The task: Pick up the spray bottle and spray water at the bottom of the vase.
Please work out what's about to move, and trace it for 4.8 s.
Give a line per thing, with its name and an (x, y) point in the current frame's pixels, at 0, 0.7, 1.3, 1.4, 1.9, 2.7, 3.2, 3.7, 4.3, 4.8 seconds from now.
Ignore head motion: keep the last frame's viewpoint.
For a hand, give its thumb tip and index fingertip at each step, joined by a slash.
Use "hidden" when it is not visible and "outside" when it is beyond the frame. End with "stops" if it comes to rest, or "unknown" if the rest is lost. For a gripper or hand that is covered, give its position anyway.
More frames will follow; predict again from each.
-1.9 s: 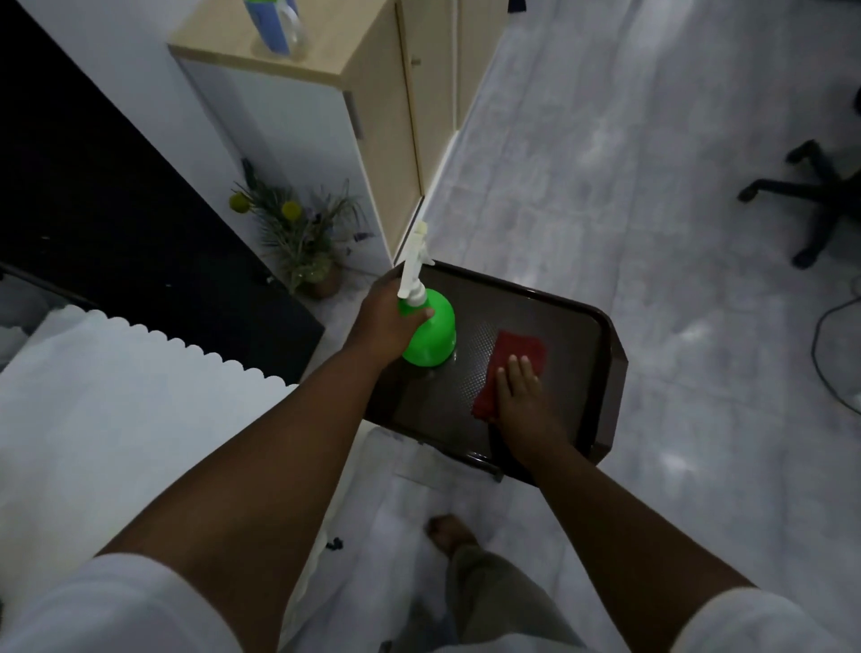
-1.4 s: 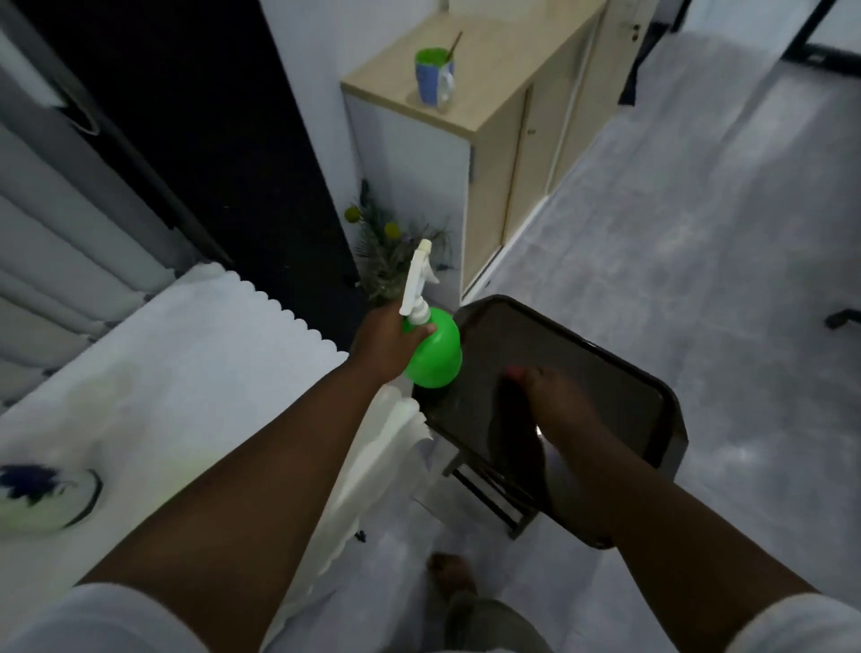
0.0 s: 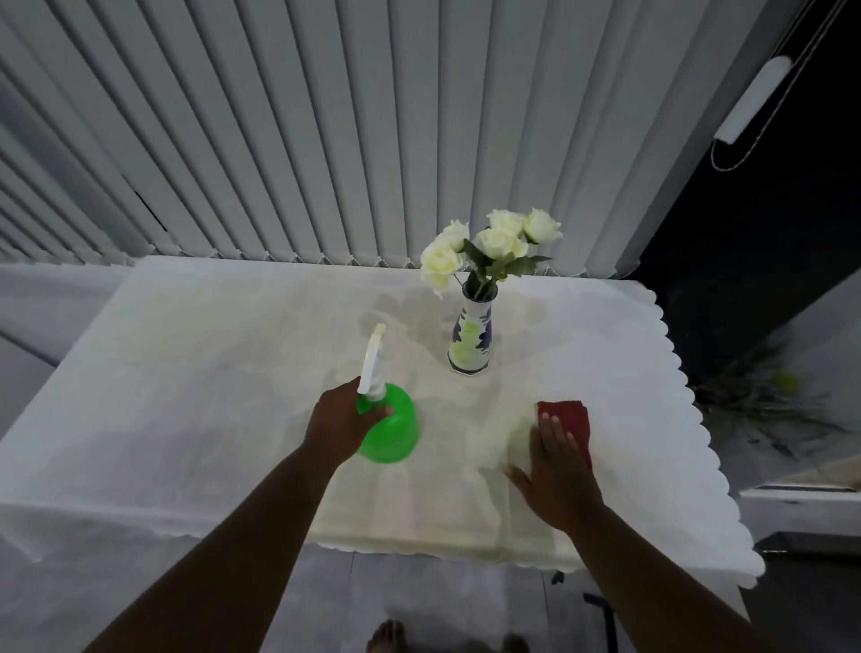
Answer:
green spray bottle: (385, 412) (444, 416) (531, 424) (532, 424) (523, 442) (507, 492) (482, 497) (486, 493) (557, 470) (563, 510)
blue and white vase with white roses: (472, 327) (472, 327) (471, 333) (472, 333) (443, 307) (434, 305) (444, 321) (453, 322) (435, 295) (435, 301)
left hand: (393, 409)/(378, 390) (400, 406)/(398, 374) (490, 315)/(479, 290) (492, 313)/(480, 291) (470, 254)/(450, 242) (431, 245)/(441, 226) (442, 261)/(458, 233) (488, 256)/(445, 239) (436, 245)/(445, 215) (441, 248)/(440, 220)
right hand: (506, 457)/(537, 435) (441, 369)/(446, 351) (515, 396)/(535, 368) (529, 390)/(535, 368) (503, 374)/(493, 368) (494, 435)/(478, 416) (478, 426)/(474, 400) (484, 433)/(477, 409) (530, 393)/(521, 384) (535, 440)/(522, 418)

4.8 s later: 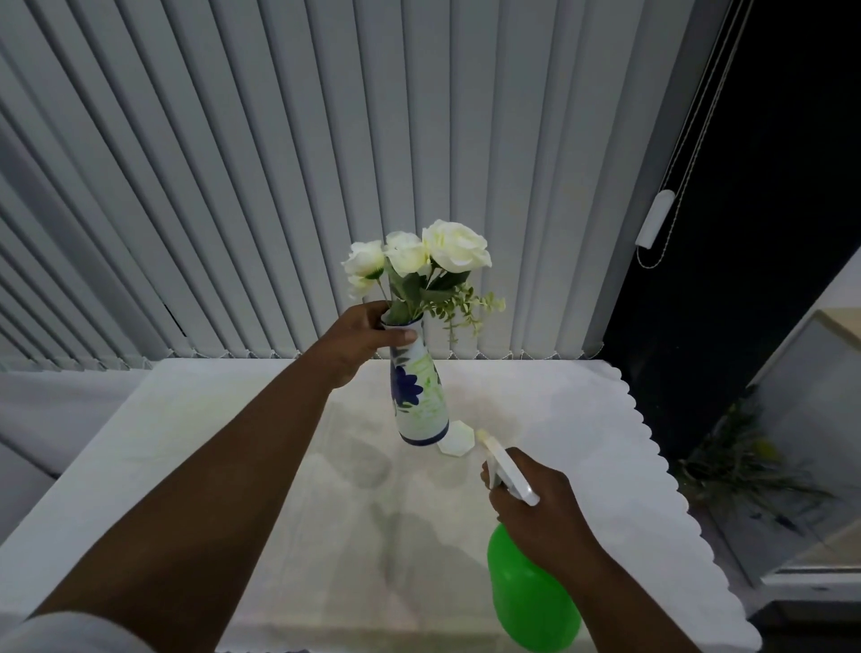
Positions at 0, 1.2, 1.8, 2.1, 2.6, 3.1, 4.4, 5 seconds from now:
green spray bottle: (527, 559) (508, 501) (509, 502) (509, 513) (509, 516) (507, 517) (305, 472) (295, 467)
blue and white vase with white roses: (417, 384) (457, 396) (461, 398) (459, 397) (458, 399) (458, 400) (424, 406) (424, 406)
left hand: (416, 340)/(416, 319) (471, 382)/(451, 367) (476, 386)/(454, 372) (474, 384)/(451, 371) (472, 388)/(450, 376) (468, 397)/(449, 379) (326, 504)/(303, 460) (307, 522)/(267, 486)
right hand: (500, 496)/(491, 479) (501, 465)/(507, 456) (502, 465)/(509, 456) (500, 482)/(507, 463) (502, 484)/(508, 468) (498, 487)/(506, 467) (266, 447)/(305, 422) (282, 479)/(319, 412)

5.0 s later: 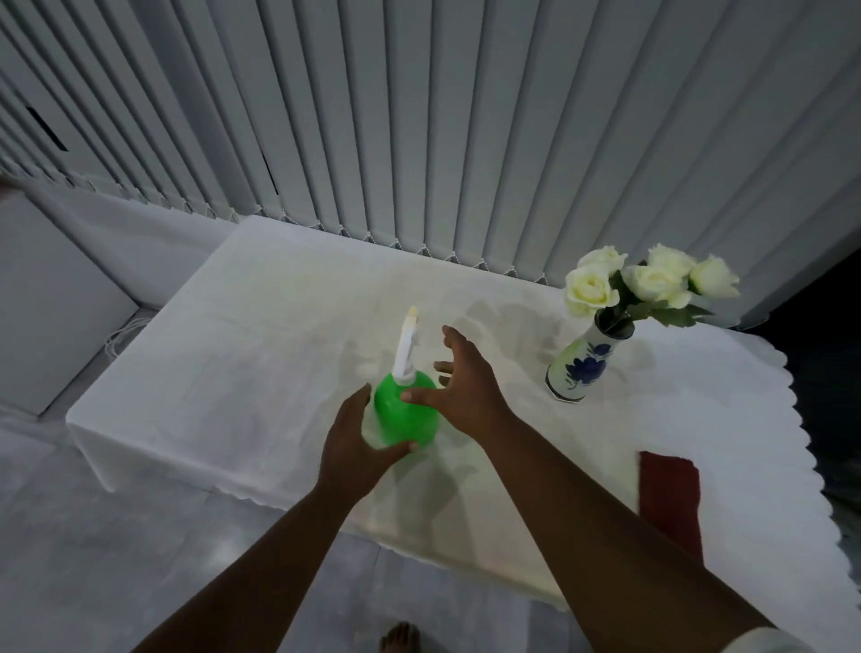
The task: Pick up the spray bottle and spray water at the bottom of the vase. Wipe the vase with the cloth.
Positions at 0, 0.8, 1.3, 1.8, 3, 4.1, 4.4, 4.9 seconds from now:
red cloth: (670, 502) (654, 490) (678, 436) (653, 350) (741, 435) (744, 432) (712, 422) (756, 412)
blue and white vase with white roses: (587, 359) (627, 358) (641, 354) (687, 381) (809, 440) (823, 433) (811, 433) (824, 460)
left hand: (419, 447)/(372, 393) (629, 367)/(598, 334) (647, 316)/(620, 302) (715, 305)/(687, 292) (803, 343)/(798, 321) (836, 320)/(805, 289) outside/(762, 300) outside/(799, 315)
right hand: (401, 397)/(443, 328) (632, 521)/(662, 493) (712, 469)/(718, 435) (662, 404)/(703, 351) (671, 512)/(803, 394) (674, 500)/(808, 395) (656, 482)/(792, 408) (686, 497)/(789, 372)

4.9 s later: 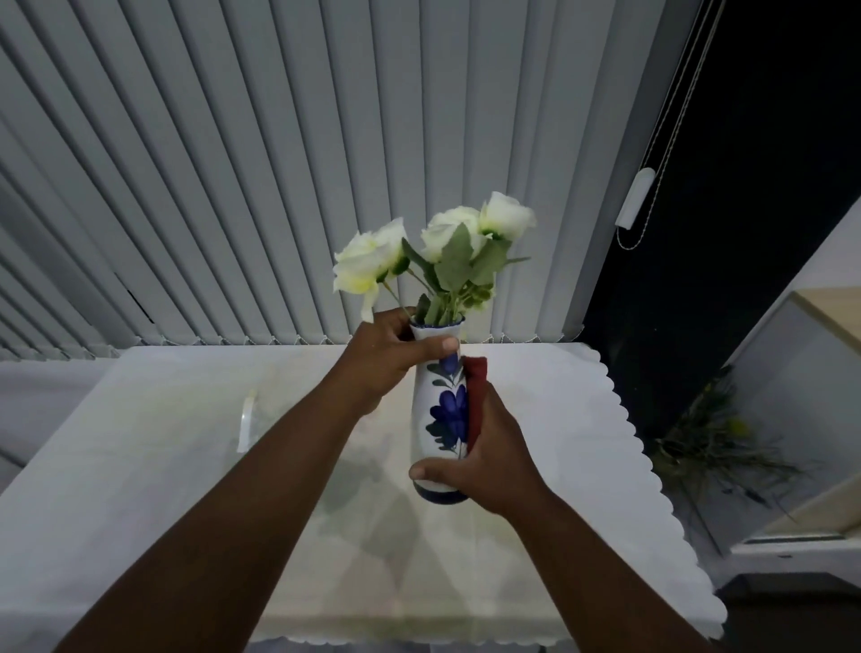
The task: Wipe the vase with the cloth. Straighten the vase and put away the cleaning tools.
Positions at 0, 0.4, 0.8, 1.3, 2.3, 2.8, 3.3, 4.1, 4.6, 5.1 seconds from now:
red cloth: (475, 397) (472, 420) (458, 390) (481, 414) (475, 412) (485, 397) (482, 424) (484, 462) (499, 501) (512, 526)
blue and white vase with white roses: (440, 412) (441, 405) (443, 426) (445, 400) (446, 399) (449, 416) (447, 404) (436, 385) (424, 380) (429, 392)
left hand: (460, 343)/(451, 326) (456, 326)/(436, 336) (457, 353)/(450, 345) (453, 325)/(449, 334) (468, 337)/(445, 333) (476, 356)/(454, 339) (472, 329)/(441, 329) (441, 326)/(433, 308) (437, 351)/(429, 329) (441, 371)/(431, 350)
right hand: (405, 469)/(448, 364) (410, 470)/(468, 386) (394, 454)/(468, 337) (410, 466)/(472, 380) (419, 460)/(475, 386) (405, 457)/(467, 362) (418, 468)/(475, 390) (434, 476)/(464, 413) (473, 511)/(519, 506) (439, 411)/(454, 378)

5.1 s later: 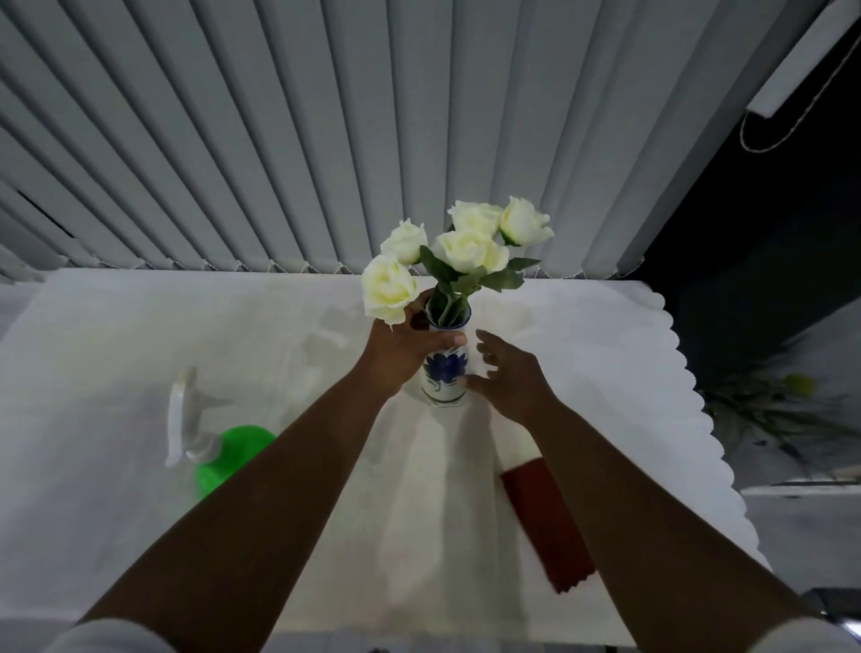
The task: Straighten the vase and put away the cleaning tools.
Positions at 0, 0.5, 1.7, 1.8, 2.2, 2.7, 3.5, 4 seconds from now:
green spray bottle: (226, 455) (226, 455) (226, 455) (226, 455) (226, 455) (297, 470) outside outside
red cloth: (546, 522) (546, 522) (546, 522) (546, 522) (541, 509) (562, 507) outside outside
left hand: (466, 338)/(450, 301) (464, 346)/(451, 309) (401, 441)/(382, 391) (376, 478)/(361, 431) (227, 484)/(192, 462) (303, 458)/(283, 434) outside outside
right hand: (458, 384)/(479, 336) (449, 384)/(453, 344) (509, 437)/(528, 405) (530, 466)/(541, 435) (548, 528)/(555, 483) (595, 529)/(585, 488) outside outside

